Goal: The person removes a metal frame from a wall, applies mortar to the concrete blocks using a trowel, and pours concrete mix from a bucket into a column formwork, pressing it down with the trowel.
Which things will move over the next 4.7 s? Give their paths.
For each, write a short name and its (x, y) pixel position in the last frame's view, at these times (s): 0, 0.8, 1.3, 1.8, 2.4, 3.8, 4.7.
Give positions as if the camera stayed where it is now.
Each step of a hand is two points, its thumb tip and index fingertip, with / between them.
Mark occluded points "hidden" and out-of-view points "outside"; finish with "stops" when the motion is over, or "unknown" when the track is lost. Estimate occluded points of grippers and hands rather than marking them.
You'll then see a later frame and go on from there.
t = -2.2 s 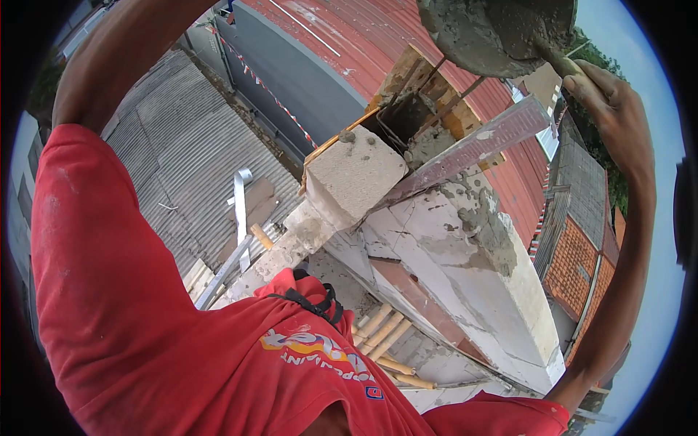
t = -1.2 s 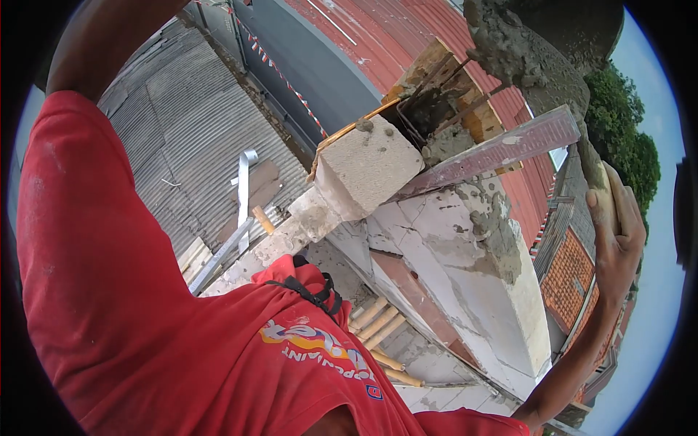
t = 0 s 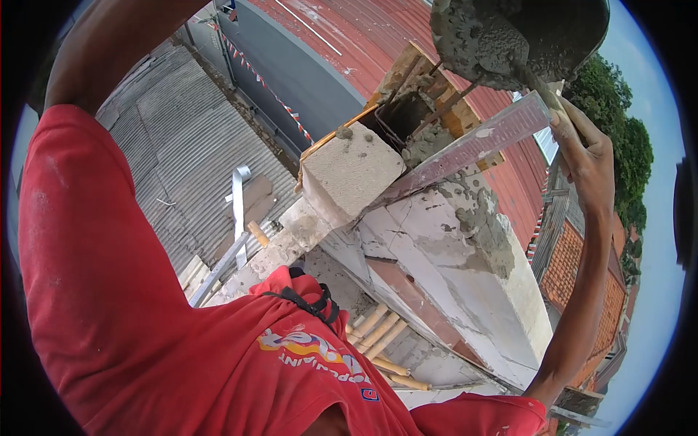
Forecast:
mortar bucket: (519, 33) (520, 26) (514, 19) (529, 35) (535, 20) (527, 34) (524, 22)
trowel with wooden handle: (518, 65) (550, 85) (556, 56) (590, 40) (626, 54) (552, 117) (548, 107)
left hand: (214, 149)/(214, 163) (210, 146)/(212, 160) outside/(258, 18) outside outside outside outside
right hand: (555, 115)/(552, 104) (580, 177)/(593, 149) (568, 98)/(581, 96) (607, 103)/(608, 69) (636, 123)/(640, 81) (567, 165)/(563, 151) (572, 202)/(587, 166)

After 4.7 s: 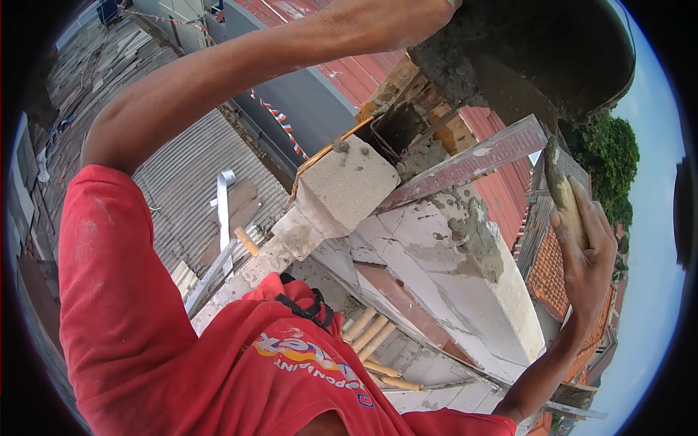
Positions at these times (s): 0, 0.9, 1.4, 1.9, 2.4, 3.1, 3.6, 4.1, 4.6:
mortar bucket: (529, 49) (533, 48) (532, 49) (532, 48) (534, 55) (551, 64) (566, 51) (568, 49) (556, 46)
trowel with wooden handle: (542, 125) (604, 81) (536, 88) (553, 90) (552, 99) (566, 100) (605, 101) (539, 112) (589, 111)
left hand: outside outside (473, 0)/outside outside (436, 10)/outside (444, 3)/outside outside outside outside
right hand: (561, 215)/(576, 181) (596, 150)/(613, 111) (560, 144)/(563, 118) (556, 156)/(569, 118) (566, 155)/(571, 131) (569, 163)/(584, 133) (600, 182)/(612, 153) (556, 194)/(556, 169) (577, 194)/(598, 168)

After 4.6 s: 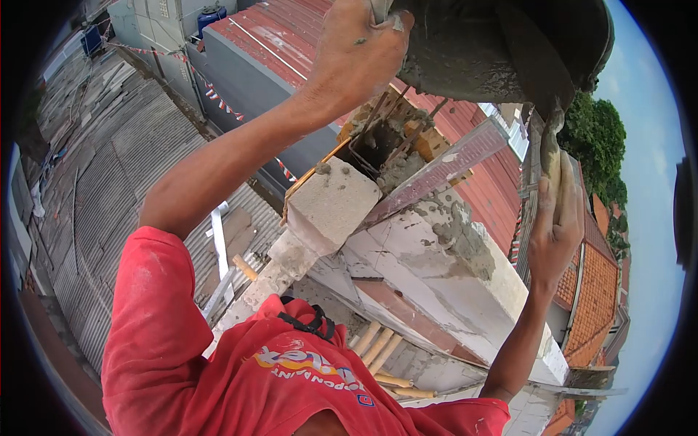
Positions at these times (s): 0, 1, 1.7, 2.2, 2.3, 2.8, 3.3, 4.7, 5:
mortar bucket: (504, 46) (494, 27) (507, 36) outside (375, 14) (273, 90) (282, 104) (280, 113) (279, 111)
trowel with wooden handle: (551, 100) (517, 96) (502, 70) (521, 165) (507, 185) (493, 200) (502, 200) (494, 193) (509, 191)
left hand: (406, 11)/outside (402, 1)/outside (419, 10)/outside outside (278, 4)/(285, 15) (240, 107)/(243, 107) (250, 129)/(253, 126) (267, 143)/(267, 140) (268, 141)/(267, 138)
right hand: (549, 181)/(567, 152) (544, 193)/(549, 161) (529, 127)/(523, 104) (543, 239)/(545, 215) (536, 258)/(541, 236) (525, 245)/(527, 213) (526, 236)/(531, 207) (525, 200)/(516, 179) (535, 202)/(531, 177)

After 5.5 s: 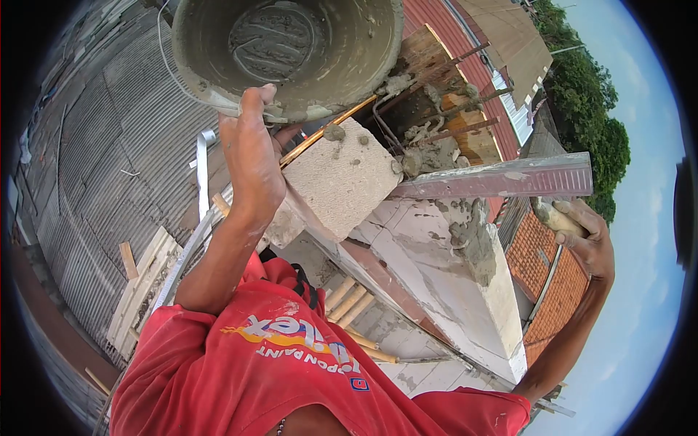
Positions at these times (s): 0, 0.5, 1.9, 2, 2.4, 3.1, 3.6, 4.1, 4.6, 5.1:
mortar bucket: (286, 46) (287, 47) (544, 301) (548, 304) (518, 287) stops
trowel with wooden handle: (539, 205) (528, 204) (563, 374) (559, 371) (558, 372) (558, 372) (559, 373) (560, 374) (560, 375) (557, 371)
left hand: (266, 89)/(262, 81) (264, 90)/(269, 82) (525, 301)/(520, 289) (519, 315)/(513, 302) (394, 177)/(422, 153) (383, 166)/(410, 151) (398, 168)/(417, 147) (463, 153)/(488, 146) (356, 187)/(391, 156) (396, 137)/(437, 109)
right hand: (557, 241)/(558, 206) (542, 244)/(549, 210) (542, 364)/(545, 350) (536, 362)/(539, 353) (535, 364)/(538, 348) stops

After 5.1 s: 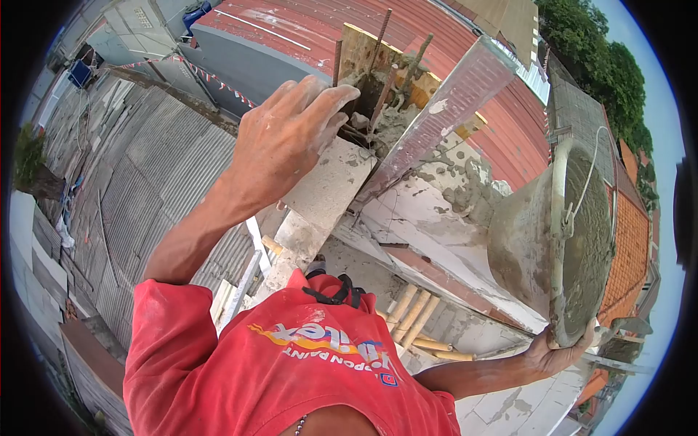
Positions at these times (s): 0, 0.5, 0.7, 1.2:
mortar bucket: (552, 242) (583, 310) (547, 369) (410, 388)
trowel with wooden handle: (619, 327) (594, 402) outside (428, 426)
left hand: (336, 127)/(351, 88) (460, 320)/(470, 279) (538, 312)/(565, 266) (533, 284)/(554, 256)
right hand: (592, 326)/(591, 307) (582, 395)/(586, 382) (543, 429)/(545, 424) (421, 407)/(415, 410)

